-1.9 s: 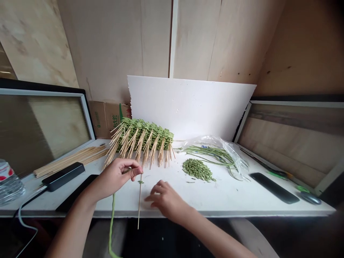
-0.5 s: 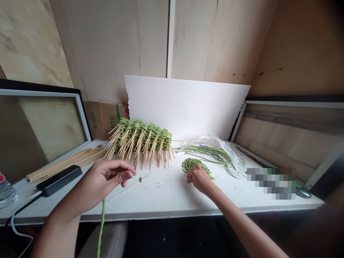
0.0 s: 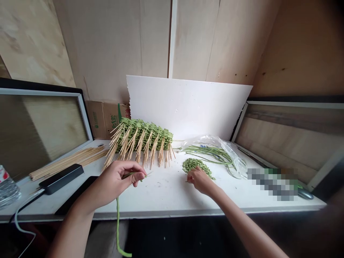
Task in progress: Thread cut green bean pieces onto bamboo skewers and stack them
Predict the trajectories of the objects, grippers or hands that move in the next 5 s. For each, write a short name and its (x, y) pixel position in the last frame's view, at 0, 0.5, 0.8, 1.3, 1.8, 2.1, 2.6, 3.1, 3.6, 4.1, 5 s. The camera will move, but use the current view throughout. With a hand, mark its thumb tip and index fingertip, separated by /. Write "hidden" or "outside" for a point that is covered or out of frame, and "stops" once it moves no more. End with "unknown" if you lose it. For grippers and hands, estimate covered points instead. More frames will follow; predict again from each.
long green bean: (118, 211) (148, 212) (145, 213) (151, 216) (159, 214) (161, 208) (155, 208) (154, 208) (156, 196) (161, 200) (159, 194)
left hand: (146, 174)/(144, 177) (170, 182)/(166, 185) (174, 188)/(169, 189) (176, 191)/(173, 193) (178, 191)/(177, 191) (177, 189)/(177, 185) (179, 184)/(178, 188) (176, 180)/(176, 187) (165, 167)/(166, 170) (179, 181)/(174, 175) (180, 187)/(181, 198)
right hand: (185, 179)/(188, 182) (182, 171)/(180, 174) (189, 178)/(192, 179) (194, 186)/(195, 183) (181, 192)/(178, 184) (182, 182)/(181, 184) (179, 186)/(178, 185) (183, 184)/(182, 184) (179, 181)/(180, 181) (177, 186)/(175, 182) (184, 182)/(182, 190)

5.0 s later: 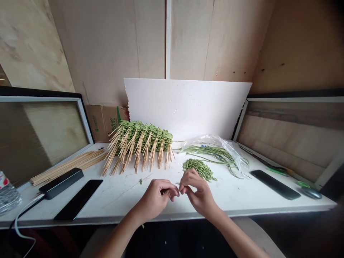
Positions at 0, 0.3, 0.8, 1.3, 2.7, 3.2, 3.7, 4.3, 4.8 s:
long green bean: (157, 197) (151, 198) (152, 200) (162, 190) (162, 191) (167, 191) (169, 189) (164, 190) (165, 189)
left hand: (178, 189)/(179, 200) (176, 183)/(177, 187) (174, 183)/(175, 178) (178, 188)/(177, 182) (176, 188)/(179, 186) (179, 193)/(178, 183) (178, 190)/(180, 191) (178, 188)/(181, 193) (175, 185)/(179, 189)
right hand: (182, 184)/(181, 193) (180, 182)/(179, 183) (180, 182)/(179, 182) (181, 179)/(179, 181) (185, 176)/(187, 184) (181, 189)/(178, 190) (179, 191)/(179, 187) (183, 179)/(182, 180) (189, 177)/(184, 175)

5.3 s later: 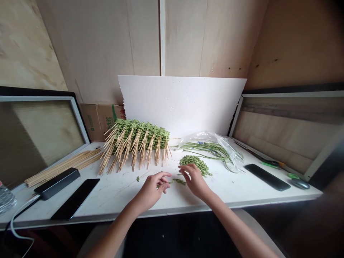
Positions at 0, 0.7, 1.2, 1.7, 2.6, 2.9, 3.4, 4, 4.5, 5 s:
long green bean: (160, 185) (163, 187) (166, 182) (165, 186) (164, 181) (160, 184) (165, 179) (169, 188) (169, 190) (162, 178)
left hand: (171, 184)/(173, 176) (173, 189)/(174, 178) (172, 183)/(172, 183) (173, 185)/(172, 194) (171, 180)/(173, 176) (173, 184)/(172, 174) (169, 181)/(172, 180) (169, 190)/(178, 194) (173, 192)/(176, 198) (167, 174)/(170, 178)
right hand: (183, 172)/(178, 167) (177, 178)/(174, 176) (173, 183)/(172, 180) (174, 182)/(171, 185) (179, 173)/(180, 178) (180, 171)/(177, 176) (175, 179)/(173, 177) (174, 187)/(175, 190) (175, 191)/(176, 194) (180, 174)/(180, 173)

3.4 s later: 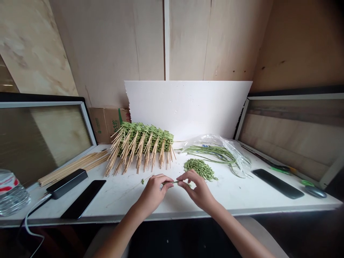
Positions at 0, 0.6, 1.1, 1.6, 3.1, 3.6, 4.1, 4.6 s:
long green bean: (170, 183) (174, 191) (174, 193) (167, 181) (175, 181) (175, 190) (171, 186) (172, 181)
left hand: (174, 184)/(176, 183) (174, 193)/(183, 198) (178, 196)/(180, 203) (172, 178)/(174, 182) (175, 182)/(176, 181) (178, 188)/(180, 195) (173, 177)/(173, 182) (172, 176)/(171, 175)
right hand: (180, 183)/(177, 181) (179, 191)/(179, 194) (180, 194)/(181, 198) (184, 177)/(184, 176) (179, 184)/(178, 180) (181, 185)/(179, 191) (183, 181)/(184, 182) (176, 187)/(176, 185)

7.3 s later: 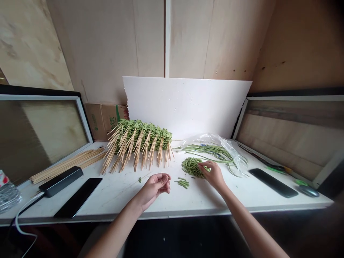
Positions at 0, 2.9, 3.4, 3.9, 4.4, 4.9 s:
bamboo skewer with bean piece: (130, 186) (130, 186) (131, 183) (150, 174) (164, 178) (164, 179)
short green bean piece: hidden (192, 166) (184, 170) (188, 168) (186, 168) (185, 169)
left hand: (169, 176)/(169, 181) (176, 197)/(179, 195) (129, 184)/(129, 188) (148, 175)/(148, 178) (158, 180)/(159, 183) (158, 181)/(158, 183)
right hand: (198, 164)/(198, 164) (193, 164)/(189, 166) (186, 168)/(183, 172) (191, 166)/(187, 168) stops

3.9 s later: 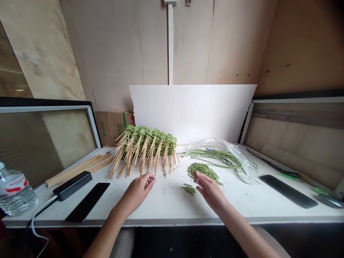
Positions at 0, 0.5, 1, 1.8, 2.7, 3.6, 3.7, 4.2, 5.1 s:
bamboo skewer with bean piece: (156, 179) (170, 184) (170, 184) (171, 185) (175, 189) (170, 183) (170, 183) (172, 183) (173, 187)
short green bean piece: (195, 174) (192, 174) (191, 174) (192, 176) (183, 182) (178, 179) (178, 179) (179, 179) (181, 183)
short green bean piece: hidden hidden hidden hidden hidden (188, 189) (188, 189) (195, 175) (194, 174)
left hand: (154, 180)/(155, 183) (165, 185)/(165, 188) (164, 186)/(165, 189) (165, 187)/(167, 190) (171, 191)/(173, 193) (165, 186)/(166, 187) (166, 187)/(166, 188) (167, 187)/(167, 189) (168, 189)/(168, 191)
right hand: (197, 172)/(194, 174) (198, 172)/(195, 172) (196, 174)/(194, 174) (197, 174)/(193, 175) (187, 183)/(183, 182) (187, 191)/(187, 190) (187, 190)/(187, 191) (198, 174)/(194, 175) (199, 173)/(194, 175)

